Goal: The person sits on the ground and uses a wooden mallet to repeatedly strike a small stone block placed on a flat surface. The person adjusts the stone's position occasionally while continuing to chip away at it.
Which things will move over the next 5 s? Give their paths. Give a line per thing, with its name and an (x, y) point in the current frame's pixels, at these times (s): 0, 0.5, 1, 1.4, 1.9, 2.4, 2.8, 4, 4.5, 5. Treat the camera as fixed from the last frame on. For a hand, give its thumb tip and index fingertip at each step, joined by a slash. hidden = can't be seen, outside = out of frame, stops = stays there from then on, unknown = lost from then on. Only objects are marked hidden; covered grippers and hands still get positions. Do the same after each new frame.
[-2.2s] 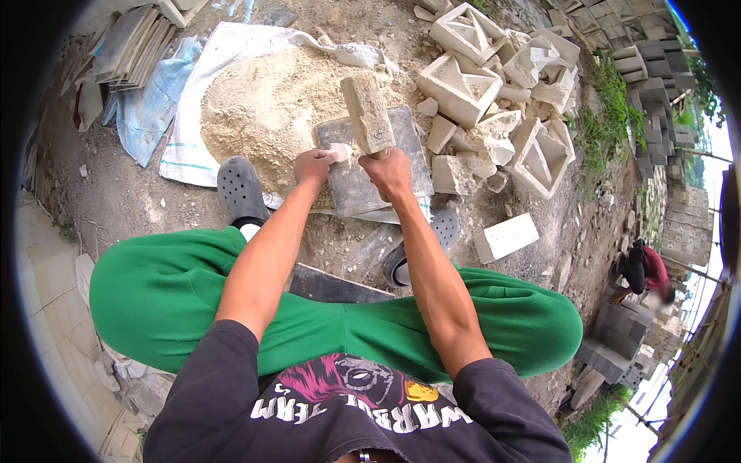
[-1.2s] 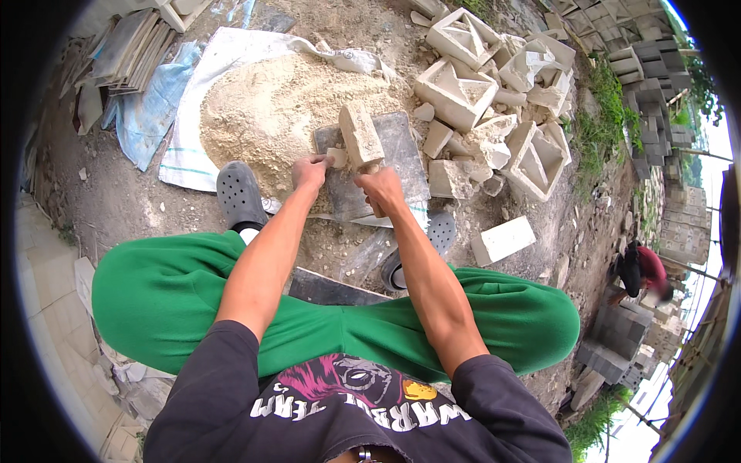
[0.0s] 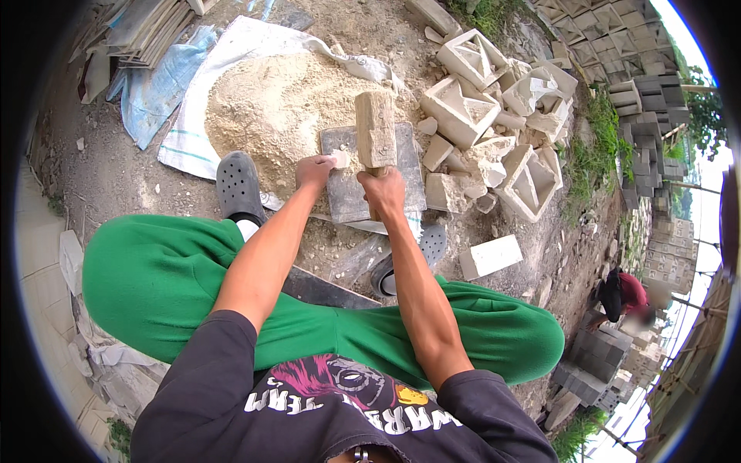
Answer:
wooden mallet: (375, 131) (373, 138) (368, 151) (377, 136) (390, 123) (394, 118) (376, 138) (420, 164) (423, 167) (416, 170)
right hand: (362, 177)/(367, 182) (363, 183)/(367, 188) (357, 194)/(362, 199) (356, 177)/(364, 181) (361, 169)/(368, 170) (370, 164)/(374, 175) (364, 186)/(370, 189) (400, 200)/(411, 196) (400, 202)/(420, 200) (398, 205)/(415, 203)

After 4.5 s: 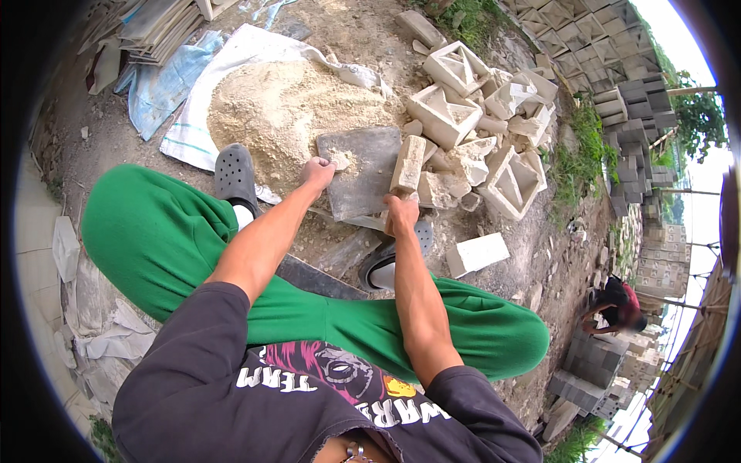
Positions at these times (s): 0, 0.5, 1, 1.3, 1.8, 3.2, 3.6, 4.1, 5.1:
wooden mallet: (408, 167) (401, 169) (388, 137) (375, 148) (371, 152) (378, 135) (368, 126) (367, 134) (372, 151)
left hand: (336, 164)/(329, 169) (337, 157)/(329, 154) (344, 163)/(339, 160) stops
right hand: (387, 200)/(405, 199) (384, 202)/(401, 202) (364, 178)/(372, 179) (364, 187)/(366, 191) (362, 189)/(365, 196) (360, 174)/(365, 175) (359, 167)/(365, 172) (358, 175)/(364, 177) (359, 188)/(363, 195)

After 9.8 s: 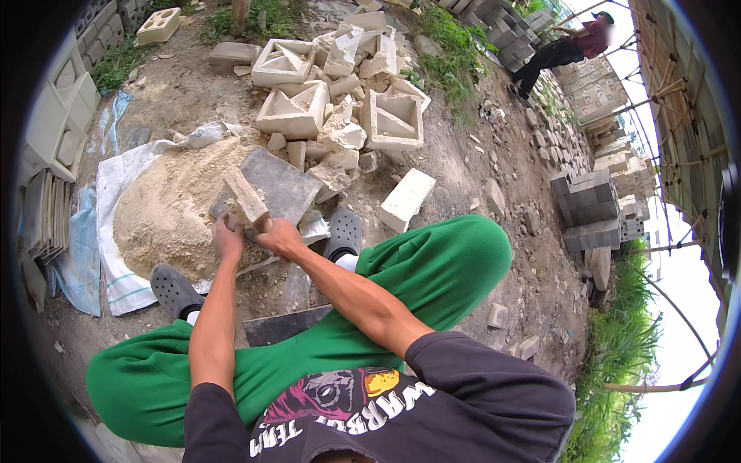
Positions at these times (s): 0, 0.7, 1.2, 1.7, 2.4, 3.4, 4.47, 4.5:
wooden mallet: (247, 198) (248, 188) (261, 193) (273, 181) (258, 188) (259, 175) (259, 205) (258, 209)
small cream stone chunk: (233, 220) (217, 244) (218, 248) (218, 253) (218, 253) hidden (223, 255) (223, 254)
left hand: (237, 223)/(227, 214) (221, 239)/(213, 238) (228, 223)/(219, 206) (239, 224)/(236, 205) (251, 231)/(246, 225) (231, 215)/(230, 210) (236, 252)/(219, 251) (236, 251)/(218, 250)
right hand: (262, 237)/(271, 237) (261, 228)/(269, 226) (265, 234)/(271, 239) (272, 219)/(278, 225) (269, 229)/(278, 228) (269, 224)/(276, 224) (277, 241)/(287, 240) (278, 242)/(288, 241)

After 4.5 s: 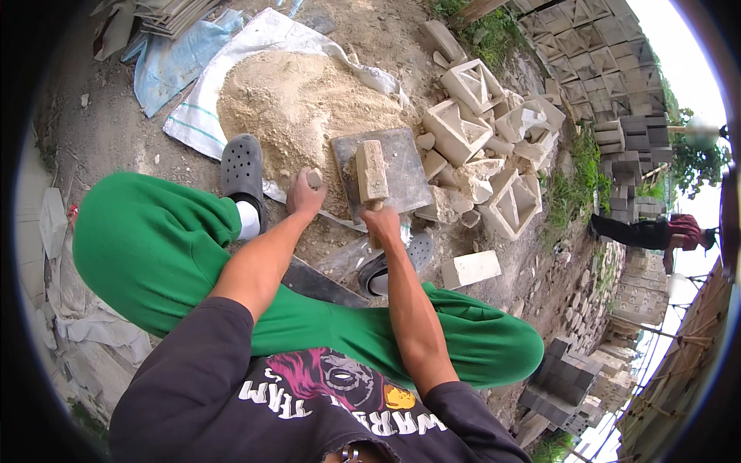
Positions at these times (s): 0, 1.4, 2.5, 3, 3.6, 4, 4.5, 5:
wooden mallet: (372, 172) (377, 158) (376, 162) (381, 162) (385, 156) (381, 161) (394, 151) (390, 163)
small cream stone chunk: (314, 178) (343, 160) (346, 166) (348, 166) (351, 166) stops
left hand: (323, 185)/(309, 170) (349, 163)/(340, 166) (346, 168)/(338, 174) (347, 169)/(340, 173) (350, 168)/(343, 173) (353, 169)/(347, 175) (354, 169)/(348, 175) (352, 164)/(346, 170)
right hand: (364, 211)/(370, 217) (366, 192)/(370, 197) (360, 196)/(363, 201) (363, 190)/(365, 197) (369, 190)/(371, 197) (365, 194)/(368, 198) (369, 182)/(374, 190) (366, 197)/(369, 204)

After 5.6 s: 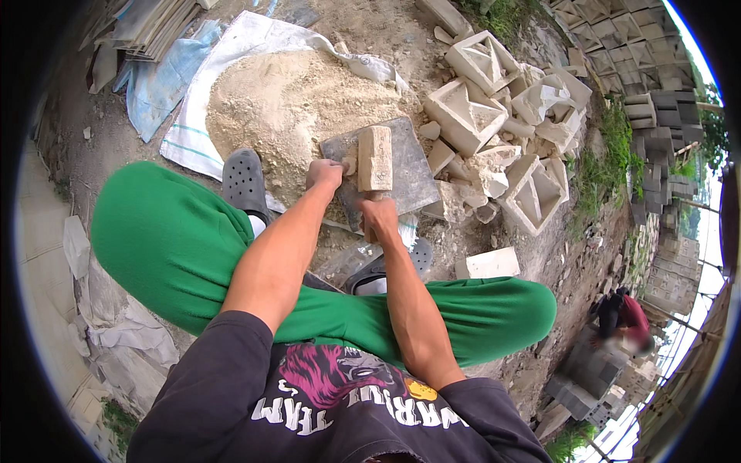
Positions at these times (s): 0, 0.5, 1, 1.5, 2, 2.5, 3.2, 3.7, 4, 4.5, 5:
wooden mallet: (375, 160) (380, 164) (378, 168) (373, 169) (372, 168) (371, 167) (383, 143) (381, 142) (381, 163) (387, 166) (396, 140)
left hand: (346, 166)/(338, 169) (357, 165)/(350, 169) (352, 163)/(347, 167) (350, 161)/(346, 167) (350, 163)/(344, 170) (351, 162)/(345, 168) (344, 160)/(336, 160) (347, 162)/(337, 163) (351, 159)/(341, 151) (351, 164)/(342, 162) (351, 168)/(344, 173)
right hand: (363, 199)/(368, 204) (367, 206)/(374, 210) (364, 207)/(372, 212) (363, 209)/(374, 214) (361, 207)/(369, 212) (363, 210)/(371, 215) (360, 190)/(366, 198) (372, 193)/(379, 199) (367, 204)/(373, 210) (366, 206)/(371, 213) (370, 188)/(376, 191)

